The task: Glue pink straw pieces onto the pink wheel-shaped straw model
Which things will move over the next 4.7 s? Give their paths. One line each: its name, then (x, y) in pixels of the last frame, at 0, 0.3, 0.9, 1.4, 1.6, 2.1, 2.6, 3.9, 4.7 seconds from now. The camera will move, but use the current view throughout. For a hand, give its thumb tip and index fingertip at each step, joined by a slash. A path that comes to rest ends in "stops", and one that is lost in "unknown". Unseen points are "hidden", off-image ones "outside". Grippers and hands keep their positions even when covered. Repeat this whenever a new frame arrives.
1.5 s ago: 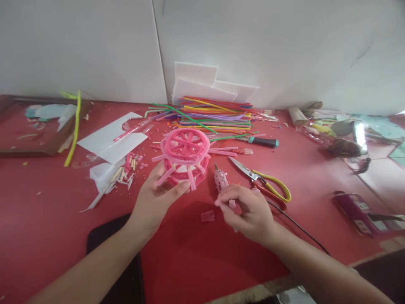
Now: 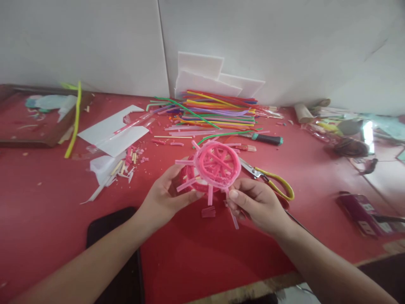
right hand: (228, 190)/(233, 203) (226, 193)/(232, 204) (226, 191)/(233, 203) (226, 192)/(233, 204) (226, 193)/(232, 204) (225, 193)/(232, 204) (229, 189)/(230, 206) (226, 190)/(226, 210) (230, 187)/(225, 205)

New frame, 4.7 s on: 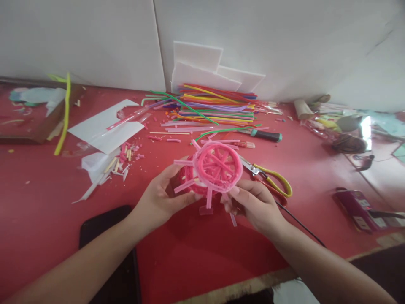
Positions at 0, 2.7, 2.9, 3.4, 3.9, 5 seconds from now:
pink wheel-shaped straw model: (215, 168) (186, 154) (187, 155) (188, 155) (188, 155) (185, 154)
pink hot glue gun: (227, 199) hidden (253, 197) (254, 199) (255, 200) (258, 202)
short pink straw piece: (229, 194) (181, 186) stops
left hand: (206, 191)/(199, 170) (199, 183)/(181, 162) (199, 183)/(181, 163) (199, 185)/(181, 163) (198, 187)/(180, 164) (198, 183)/(178, 159)

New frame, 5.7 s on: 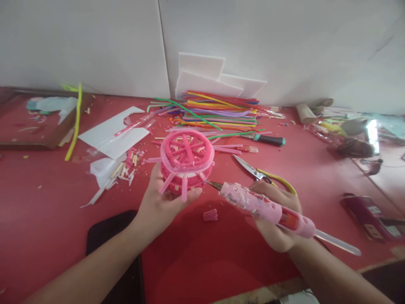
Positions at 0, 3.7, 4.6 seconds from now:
pink wheel-shaped straw model: (187, 158) (194, 162) (210, 173)
pink hot glue gun: (265, 208) (238, 219) (238, 219)
short pink straw piece: (184, 189) (191, 191) (204, 203)
left hand: (203, 188)/(182, 166) (201, 189)/(182, 172) (208, 202)/(190, 174)
right hand: (257, 213)/(253, 211) (230, 201)/(223, 203) (224, 202)/(238, 196)

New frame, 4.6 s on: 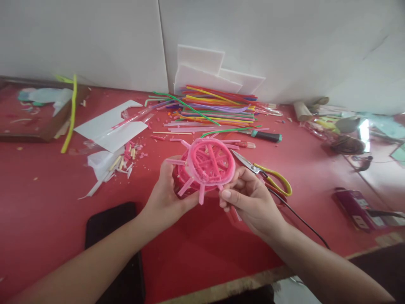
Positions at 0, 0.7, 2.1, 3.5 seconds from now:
short pink straw piece: (202, 194) (202, 196) (205, 201) (193, 184)
short pink straw piece: (221, 189) (221, 191) (226, 197) (217, 189)
left hand: (206, 194)/(188, 167) (208, 193)/(187, 168) (207, 196)/(190, 167) (212, 198)/(210, 172)
right hand: (222, 193)/(235, 187) (220, 193)/(234, 188) (226, 189)/(231, 186) (223, 189)/(226, 191)

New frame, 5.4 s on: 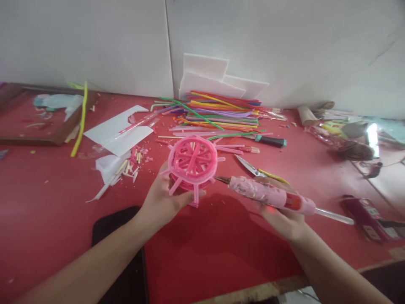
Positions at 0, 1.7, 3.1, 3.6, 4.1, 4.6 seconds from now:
pink wheel-shaped straw model: (194, 163) (196, 164) (191, 159) (191, 159) (192, 158) (183, 154)
pink hot glue gun: hidden (267, 193) (267, 193) (267, 190) (268, 195) (265, 169)
short pink straw piece: (175, 187) (177, 187) (173, 182) (173, 182) (174, 182) (169, 179)
short pink straw piece: (196, 194) (198, 194) (195, 188) (195, 188) (195, 187) (190, 183)
left hand: (207, 192)/(195, 168) (204, 193)/(194, 163) (205, 191)/(190, 174) (206, 191)/(196, 174) (206, 190)/(189, 173) (203, 182)/(186, 168)

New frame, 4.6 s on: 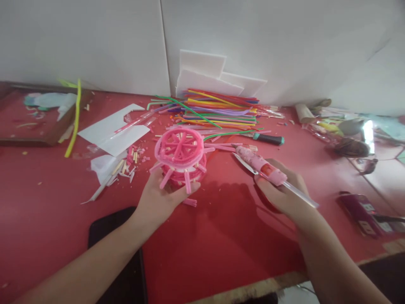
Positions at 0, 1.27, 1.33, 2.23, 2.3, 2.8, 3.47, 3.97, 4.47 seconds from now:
pink wheel-shaped straw model: (180, 153) (163, 146) (164, 146) (176, 154) (179, 158) (195, 165) (201, 169) stops
pink hot glue gun: (263, 167) (296, 173) stops
short pink straw piece: (166, 178) (153, 171) (154, 171) (163, 181) (166, 184) (177, 188) (180, 191) stops
short pink straw piece: (188, 182) (175, 171) (176, 171) (185, 183) (188, 187) (198, 194) (200, 198) stops
short pink straw piece: hidden hidden hidden (226, 186) (229, 184) (224, 180) (220, 188) stops
left hand: (200, 181)/(184, 167) (192, 174)/(174, 164) (193, 174)/(174, 164) (199, 180)/(186, 174) (201, 183)/(189, 175) (203, 192)/(196, 176) (205, 195)/(196, 175) (204, 194)/(196, 164) (205, 194)/(192, 164)
right hand: (260, 179)/(260, 178) (189, 209)/(188, 208) (189, 210)/(189, 211) (223, 187)/(218, 186) (227, 187)/(223, 185) (225, 186)/(228, 190) (220, 188)/(228, 196) stops

